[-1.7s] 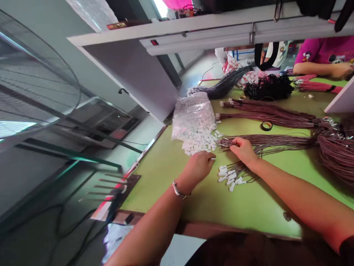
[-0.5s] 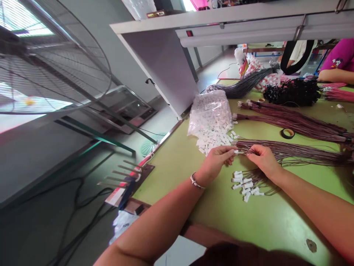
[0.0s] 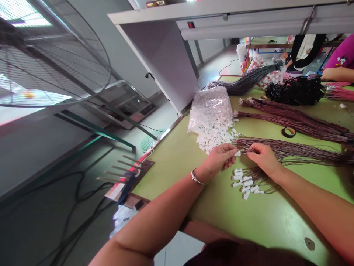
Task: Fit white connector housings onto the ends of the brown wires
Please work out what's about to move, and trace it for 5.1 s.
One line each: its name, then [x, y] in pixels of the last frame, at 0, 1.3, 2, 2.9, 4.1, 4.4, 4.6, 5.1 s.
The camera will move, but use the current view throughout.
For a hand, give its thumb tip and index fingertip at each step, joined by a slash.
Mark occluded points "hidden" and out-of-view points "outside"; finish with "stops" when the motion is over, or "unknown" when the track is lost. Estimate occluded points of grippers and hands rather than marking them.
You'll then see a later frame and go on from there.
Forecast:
white connector housing: hidden hidden hidden hidden [226, 145] [234, 151] [236, 152] [239, 153]
left hand: [239, 150]/[236, 154] [244, 158]/[239, 160] [243, 159]/[241, 160] [230, 147]/[229, 146] [230, 148]/[231, 146] [238, 154]/[238, 151] [238, 155]/[239, 152] [241, 156]/[241, 153]
right hand: [248, 154]/[252, 157] [248, 158]/[250, 161] [247, 158]/[249, 161] [246, 150]/[247, 152] [248, 152]/[250, 155] stops

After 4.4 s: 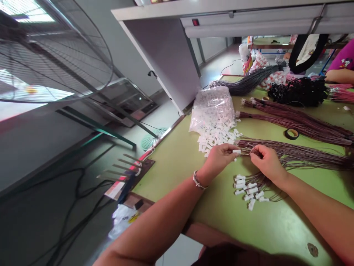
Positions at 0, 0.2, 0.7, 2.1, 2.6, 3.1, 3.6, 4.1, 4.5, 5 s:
white connector housing: [236, 151] [238, 153] [241, 155] [246, 153] [248, 154] [247, 155] [249, 155] [248, 155] [247, 155] [234, 162]
left hand: [239, 155]/[239, 152] [240, 156]/[240, 153] [242, 157]/[243, 155] [243, 156]/[243, 155] [243, 156]/[247, 159] [246, 155]/[243, 156] [247, 155]/[244, 156] [247, 155]/[243, 156] [246, 154]/[243, 155] [232, 160]/[238, 159]

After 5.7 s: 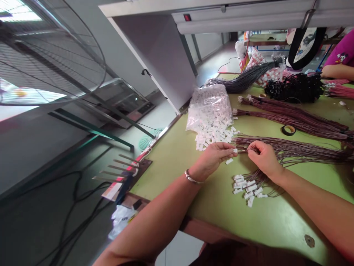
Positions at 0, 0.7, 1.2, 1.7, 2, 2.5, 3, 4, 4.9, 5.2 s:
left hand: [235, 152]/[233, 149] [240, 150]/[236, 151] [241, 153]/[241, 149] [241, 156]/[243, 153] [243, 155]/[244, 153] [242, 155]/[245, 154] [242, 153]/[240, 154] [239, 154]/[241, 152] [227, 154]/[232, 155] [237, 151]/[236, 151]

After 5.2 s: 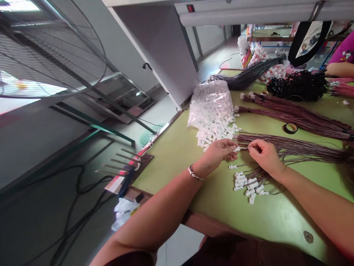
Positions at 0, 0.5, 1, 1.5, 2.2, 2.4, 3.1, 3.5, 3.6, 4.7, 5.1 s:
white connector housing: [237, 149] [237, 149] [240, 150] [240, 150] [241, 153] [240, 157] [236, 168] stops
white connector housing: hidden hidden hidden hidden hidden hidden hidden [221, 141] [227, 144] [239, 149] [242, 152]
left hand: [239, 148]/[237, 148] [240, 153]/[239, 148] [244, 152]/[241, 149] [245, 153]/[242, 151] [245, 155]/[242, 153] [243, 161]/[242, 160] [225, 148]/[226, 150] [221, 145]/[225, 144] [226, 146]/[228, 144] [238, 149]/[236, 147] [239, 153]/[242, 153]
right hand: [249, 149]/[248, 151] [250, 149]/[249, 151] [248, 152]/[249, 154] [247, 152]/[248, 155] [247, 155]/[249, 158] [248, 156]/[250, 159] [246, 152]/[246, 154] [248, 151]/[248, 154] [249, 150]/[249, 154] [251, 152]/[251, 155] [247, 154]/[248, 157]

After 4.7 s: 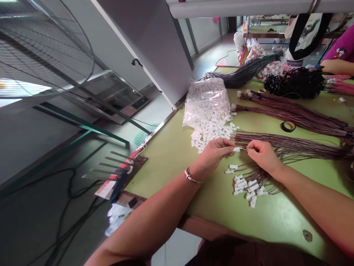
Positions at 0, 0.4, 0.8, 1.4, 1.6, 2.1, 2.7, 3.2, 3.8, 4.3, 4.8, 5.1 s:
white connector housing: [237, 149] [240, 152] [241, 151] [242, 151] [242, 151] [242, 153] [239, 152] [241, 154] [242, 154] [233, 168] stops
left hand: [236, 149]/[234, 147] [237, 153]/[240, 153] [238, 153]/[239, 152] [239, 153]/[241, 154] [239, 153]/[241, 155] [240, 153]/[244, 150] [241, 154]/[241, 152] [240, 156]/[244, 156] [241, 156]/[245, 158] [240, 161]/[243, 160] [223, 146]/[222, 146] [213, 157]/[206, 156]
right hand: [249, 152]/[249, 155] [246, 154]/[247, 157] [247, 153]/[247, 156] [248, 154]/[248, 156] [248, 153]/[249, 156] [246, 154]/[247, 156] [247, 153]/[246, 156] [248, 155]/[248, 159] [248, 156]/[248, 159] [244, 150]/[243, 147] [239, 154]/[240, 156] [243, 151]/[239, 147]

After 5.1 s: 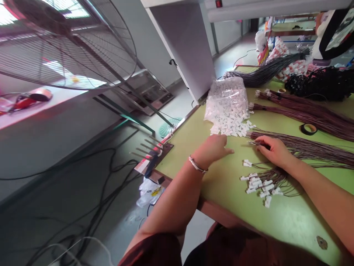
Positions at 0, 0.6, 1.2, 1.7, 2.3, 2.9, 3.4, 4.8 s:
white connector housing: hidden [252, 142] [252, 145] [251, 142] [257, 144] [253, 142] [255, 148] [256, 162]
left hand: [230, 150]/[223, 149] [250, 145]/[251, 143] [252, 145]/[252, 145] [252, 147]/[253, 142] [258, 147]/[257, 146] [254, 146]/[256, 141] [253, 149]/[258, 148] [244, 140]/[244, 139]
right hand: [258, 148]/[254, 144] [263, 147]/[263, 150] [259, 144]/[259, 147] [262, 144]/[261, 146] [261, 148]/[259, 150] [262, 148]/[259, 149] [262, 151]/[261, 151] [261, 144]/[260, 143]

